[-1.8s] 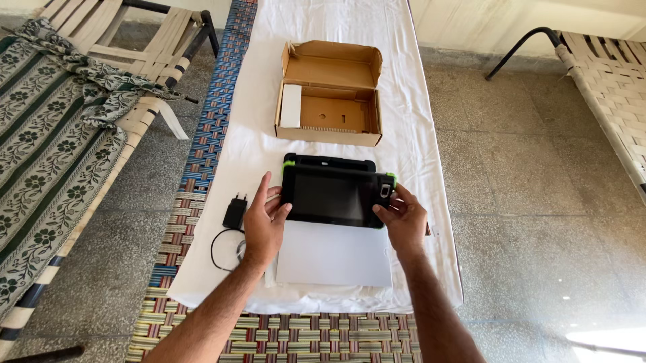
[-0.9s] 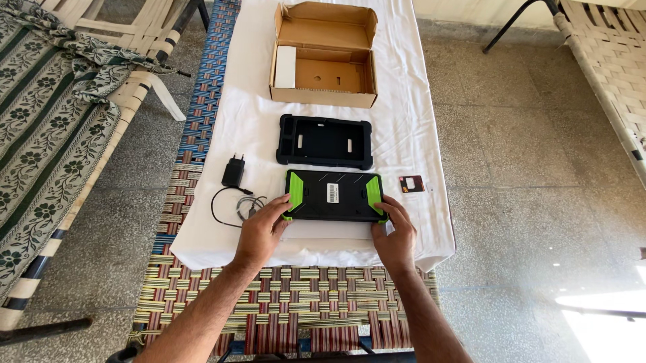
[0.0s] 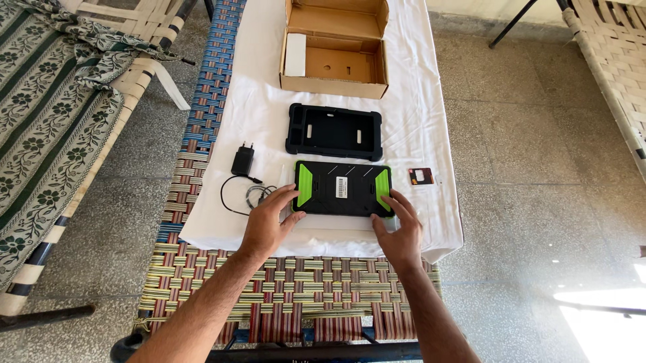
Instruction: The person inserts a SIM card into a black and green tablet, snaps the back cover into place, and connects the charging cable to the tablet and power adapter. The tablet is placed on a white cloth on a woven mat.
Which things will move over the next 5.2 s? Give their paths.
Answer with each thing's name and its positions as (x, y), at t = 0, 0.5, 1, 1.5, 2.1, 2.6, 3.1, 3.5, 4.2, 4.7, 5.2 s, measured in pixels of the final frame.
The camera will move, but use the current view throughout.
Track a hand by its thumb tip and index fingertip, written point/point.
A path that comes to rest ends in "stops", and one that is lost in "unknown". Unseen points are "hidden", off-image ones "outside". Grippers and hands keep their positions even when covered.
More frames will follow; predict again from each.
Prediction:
black and green tablet: (343, 189) (344, 189) (344, 188) (344, 189) (343, 189) (343, 187) (345, 188) (345, 189) (344, 187) (335, 173) (333, 176)
left hand: (304, 216)/(296, 192) (314, 218)/(296, 177) (315, 220)/(308, 187) (309, 220)/(303, 179) (309, 220)/(301, 203) (309, 218)/(302, 208) (310, 201)/(304, 168) (313, 207)/(308, 174) (311, 222)/(304, 170) (329, 192)/(321, 140) (344, 201)/(317, 121)
right hand: (375, 217)/(384, 196) (354, 226)/(356, 169) (326, 221)/(338, 182) (322, 222)/(320, 203) (321, 215)/(327, 208) (322, 215)/(326, 200) (323, 201)/(361, 172) (320, 206)/(356, 168) (344, 223)/(320, 167) (326, 176)/(346, 132) (334, 174)/(333, 146)

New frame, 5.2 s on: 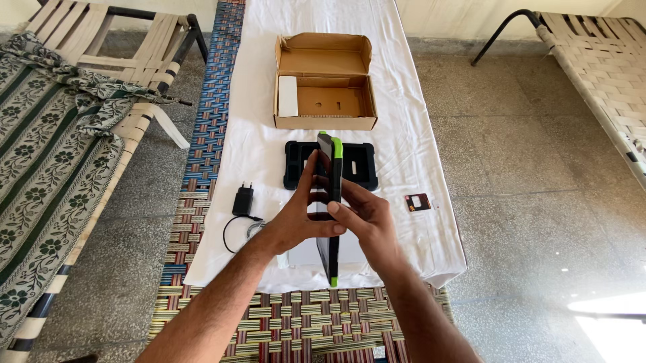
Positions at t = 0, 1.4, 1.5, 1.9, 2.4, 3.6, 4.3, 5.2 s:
black and green tablet: (331, 207) (333, 198) (336, 199) (335, 200) (325, 221) (320, 210) (316, 220) (317, 212)
left hand: (344, 231)/(312, 154) (349, 231)/(315, 145) (351, 231)/(316, 146) (347, 228)/(316, 148) (324, 216)/(340, 210) (353, 206)/(338, 192) (347, 219)/(339, 207) (341, 215)/(338, 197)
right hand: (332, 206)/(329, 178) (340, 194)/(347, 191) (339, 190)/(347, 193) (328, 190)/(345, 154) (359, 194)/(364, 175) (363, 203)/(372, 192) (353, 220)/(357, 206) (352, 215)/(356, 204)

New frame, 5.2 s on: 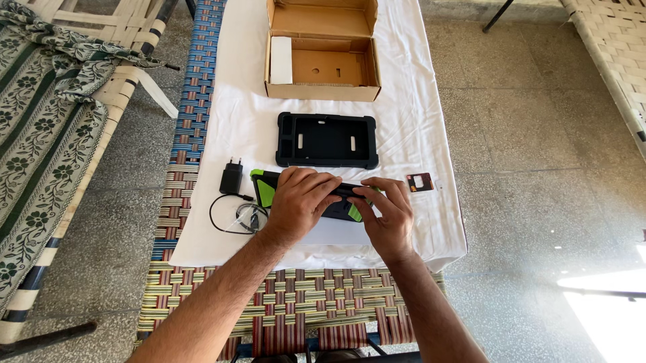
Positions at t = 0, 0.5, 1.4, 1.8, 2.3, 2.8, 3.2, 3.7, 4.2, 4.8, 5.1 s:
black and green tablet: (315, 196) (318, 197) (316, 200) (327, 204) (311, 247) (302, 233) (332, 221) (322, 219) (372, 209) (358, 211) (324, 227)
small white SIM card: hidden hidden hidden hidden (448, 193) (448, 193) (448, 193) hidden hidden (439, 184) (429, 179)
left hand: (340, 200)/(338, 180) (333, 201)/(332, 177) (311, 199)/(303, 173) (298, 195)/(283, 169) (310, 247)/(275, 203) (286, 230)/(249, 189) (314, 219)/(291, 198) (298, 209)/(283, 194) (350, 197)/(339, 185) (332, 195)/(319, 183) (291, 214)/(276, 195)
right hand: (352, 199)/(357, 188) (346, 214)/(356, 200) (363, 208)/(371, 182) (385, 205)/(388, 186) (382, 221)/(378, 198) (369, 208)/(367, 186) (394, 208)/(393, 186) (424, 197)/(427, 182) (440, 193)/(442, 179) (446, 181)/(444, 171) (443, 189)/(436, 173)

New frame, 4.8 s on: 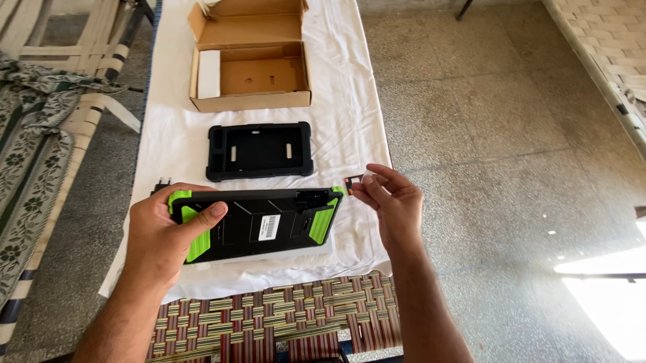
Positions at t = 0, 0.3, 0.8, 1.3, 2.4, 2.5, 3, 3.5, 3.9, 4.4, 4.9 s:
black and green tablet: (258, 223) (209, 246) (156, 251) (138, 242) (86, 262) (94, 258) (147, 243) (161, 242) (157, 245) (133, 243) (192, 185)
small white SIM card: (363, 182) (326, 182) (252, 204) hidden hidden (226, 214) (247, 205) (297, 213) (302, 199) (292, 216) (304, 213)
left hand: (222, 211)/(213, 198) (159, 237)/(149, 219) (106, 241)/(93, 219) (89, 230)/(78, 210) (30, 255)/(20, 242) (38, 252)/(30, 238) (93, 230)/(89, 211) (92, 223)/(91, 206) (88, 226)/(86, 205) (94, 199)/(80, 177) (197, 136)/(187, 111)
right hand: (366, 178)/(367, 168) (335, 191)/(330, 175) (270, 208)/(263, 194) (279, 188)/(278, 180) (217, 233)/(219, 228) (220, 217)/(223, 214) (257, 219)/(249, 200) (299, 225)/(298, 213) (325, 208)/(310, 195) (300, 222)/(304, 199) (312, 221)/(320, 204)

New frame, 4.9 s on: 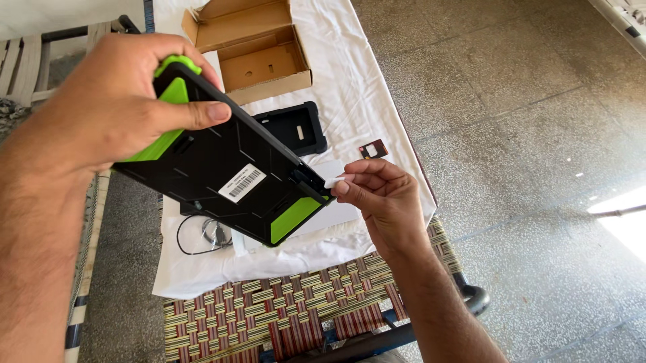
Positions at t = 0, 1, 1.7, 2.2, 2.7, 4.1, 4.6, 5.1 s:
black and green tablet: (227, 166) (232, 189) (232, 194) (227, 193) (224, 199) (223, 207) stops
small white SIM card: (333, 183) (319, 192) (309, 183) (294, 169) (288, 175) (293, 190) (293, 195) (290, 194)
left hand: (225, 118)/(211, 97) (208, 160)/(200, 128) (194, 163)/(182, 136) (169, 164)/(158, 139) (166, 173)/(157, 152) (170, 191)/(158, 165) (174, 197)/(161, 170) (176, 199)/(161, 175)
right hand: (343, 187)/(348, 170) (334, 194)/(335, 183) (324, 185)/(318, 174) (323, 181)/(310, 152) (313, 184)/(295, 168) (308, 199)/(304, 188) stops

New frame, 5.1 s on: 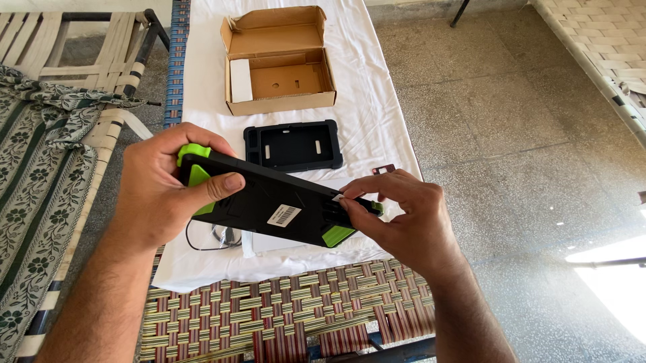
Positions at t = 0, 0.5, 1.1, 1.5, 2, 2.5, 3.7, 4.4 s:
black and green tablet: (277, 202) (305, 199) (302, 196) (301, 197) (302, 198) (302, 198) (302, 200) (299, 203)
small white SIM card: (338, 198) (337, 184) (332, 183) (330, 182) (333, 180) (331, 182) (332, 171) (330, 178)
left hand: (239, 185)/(226, 160) (277, 199)/(263, 187) (323, 196)/(317, 180) (323, 191)/(319, 179) (323, 192)/(319, 181) (323, 191)/(319, 181) (325, 184)/(321, 179) (323, 186)/(321, 185)
right hand: (351, 206)/(352, 194) (346, 192)/(345, 169) (341, 181)/(339, 176) (336, 184)/(336, 177) (338, 177)/(339, 172) (337, 181)/(338, 176) (340, 171)/(341, 169) (327, 184)/(331, 183)

